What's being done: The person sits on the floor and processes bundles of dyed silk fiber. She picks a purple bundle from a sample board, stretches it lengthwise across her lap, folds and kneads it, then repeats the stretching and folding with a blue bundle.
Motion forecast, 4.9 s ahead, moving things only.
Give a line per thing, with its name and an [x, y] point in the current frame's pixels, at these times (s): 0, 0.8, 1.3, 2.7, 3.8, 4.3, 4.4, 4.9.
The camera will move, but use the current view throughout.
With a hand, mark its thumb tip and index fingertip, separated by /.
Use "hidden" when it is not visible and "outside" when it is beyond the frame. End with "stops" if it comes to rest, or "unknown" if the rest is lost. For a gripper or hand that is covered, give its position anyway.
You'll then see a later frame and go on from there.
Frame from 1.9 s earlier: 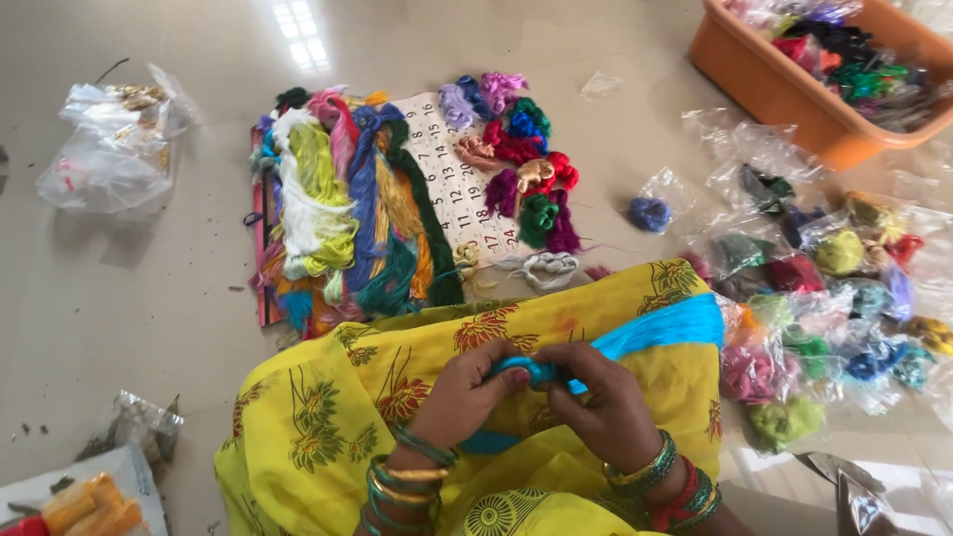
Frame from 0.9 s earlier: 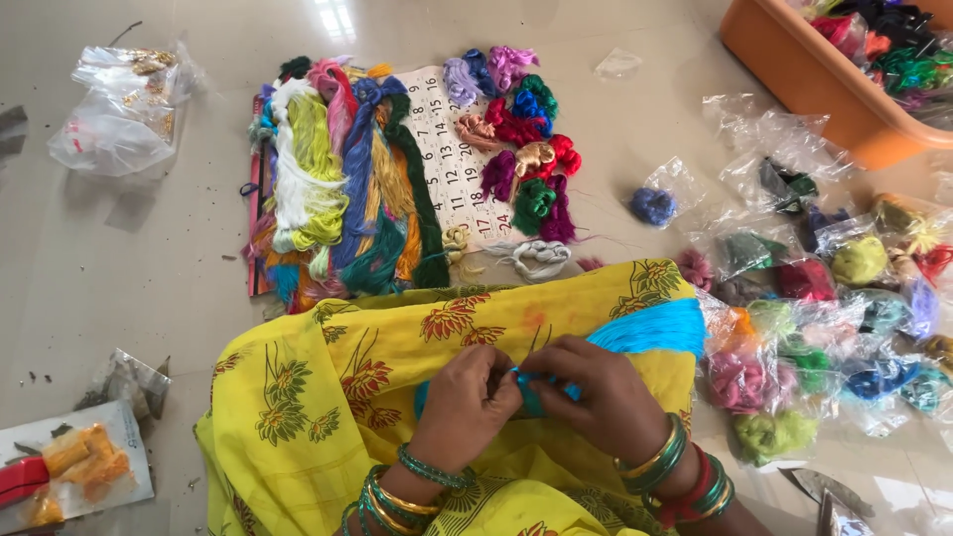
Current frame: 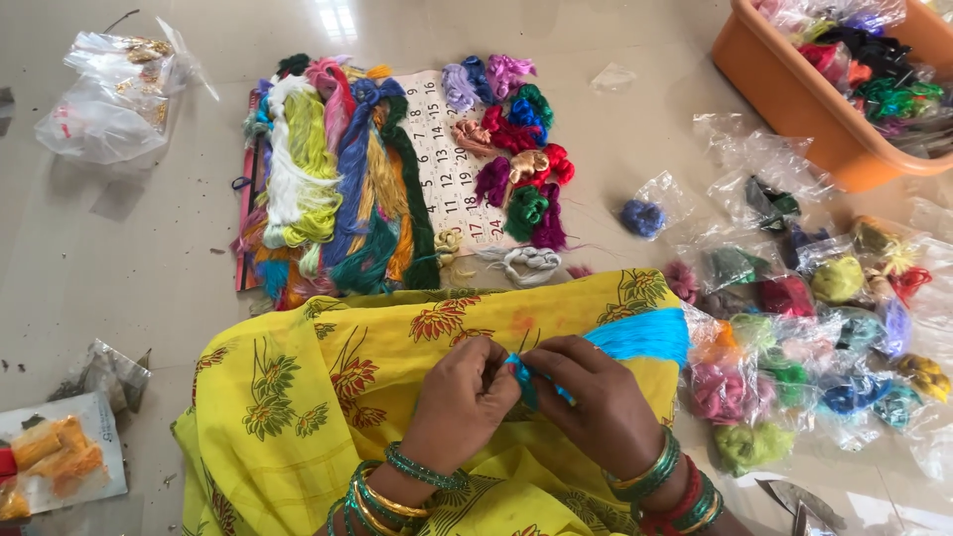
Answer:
bright turquoise-blue silk fiber bundle: [608, 341] [539, 366] [551, 354] [579, 325] [551, 322] [514, 357] [513, 351] [502, 342]
left hand: [512, 369]/[498, 368] [507, 369]/[509, 373] [492, 361]/[496, 355] [505, 384]/[504, 360] [470, 380]/[463, 382] [423, 383]/[420, 377] [422, 381]/[414, 377] [379, 380]/[380, 380]
right hand: [536, 386]/[527, 361] [558, 375]/[552, 357] [574, 356]/[571, 341] [512, 406]/[501, 316] [652, 311]/[634, 249] [760, 312]/[758, 295] [756, 318]/[781, 294] [672, 307]/[668, 286]

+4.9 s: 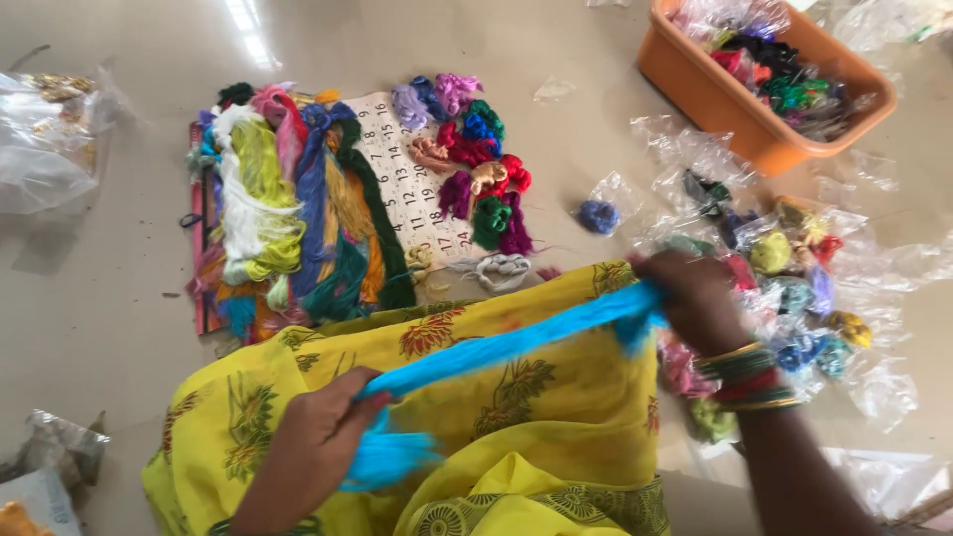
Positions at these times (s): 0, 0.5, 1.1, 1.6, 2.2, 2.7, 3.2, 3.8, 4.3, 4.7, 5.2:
bright turquoise-blue silk fiber bundle: [499, 347] [521, 378] [552, 372] [473, 397] [545, 372] [510, 397] [512, 380] [509, 403] [500, 401] stops
left hand: [387, 400]/[386, 400] [419, 425]/[408, 423] [426, 412]/[434, 394] [421, 419]/[418, 411] [424, 421]/[426, 411] [432, 419]/[418, 425] [410, 425]/[408, 433] [386, 411]/[396, 428] [396, 410]/[394, 432] [393, 420]/[398, 428] [432, 437]/[433, 430]
right hand: [645, 295]/[640, 275] [599, 355]/[595, 281] [692, 315]/[674, 304] [507, 390]/[489, 352] [686, 334]/[662, 314] [555, 368]/[539, 311] [648, 349]/[626, 329] [693, 385]/[691, 375] [671, 399]/[669, 341] [714, 332]/[709, 330] [573, 413]/[547, 379]

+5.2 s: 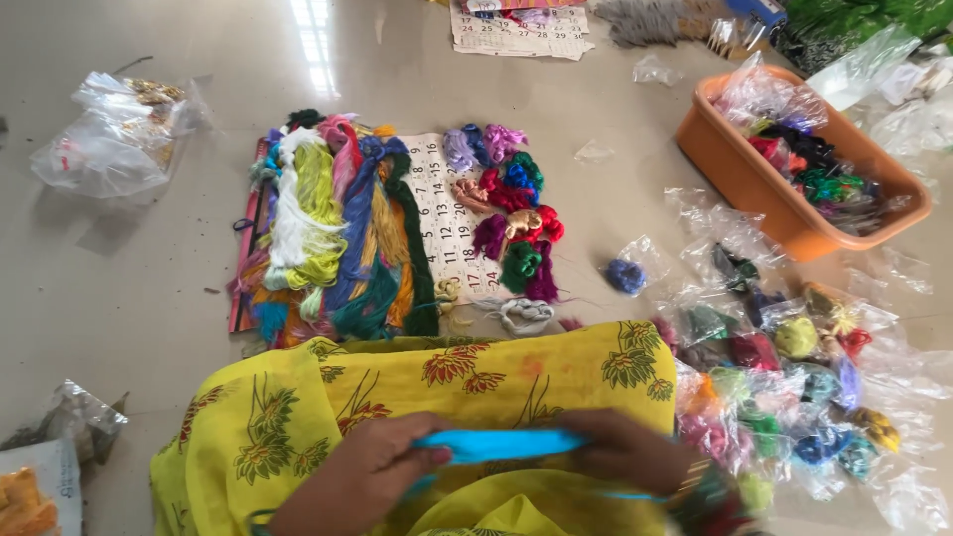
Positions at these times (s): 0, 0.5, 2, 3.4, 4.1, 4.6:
bright turquoise-blue silk fiber bundle: [514, 444] [558, 439] [608, 435] [556, 431] [589, 429] [587, 431]
left hand: [448, 463]/[448, 456] [478, 452]/[476, 455] [485, 468]/[494, 470] [446, 459]/[448, 475] [499, 478]/[512, 481] [466, 456]/[478, 468]
right hand: [583, 465]/[560, 426] [692, 433]/[700, 370] [518, 472]/[492, 422] [685, 414]/[665, 392] [514, 487]/[484, 415] [735, 412]/[719, 391]

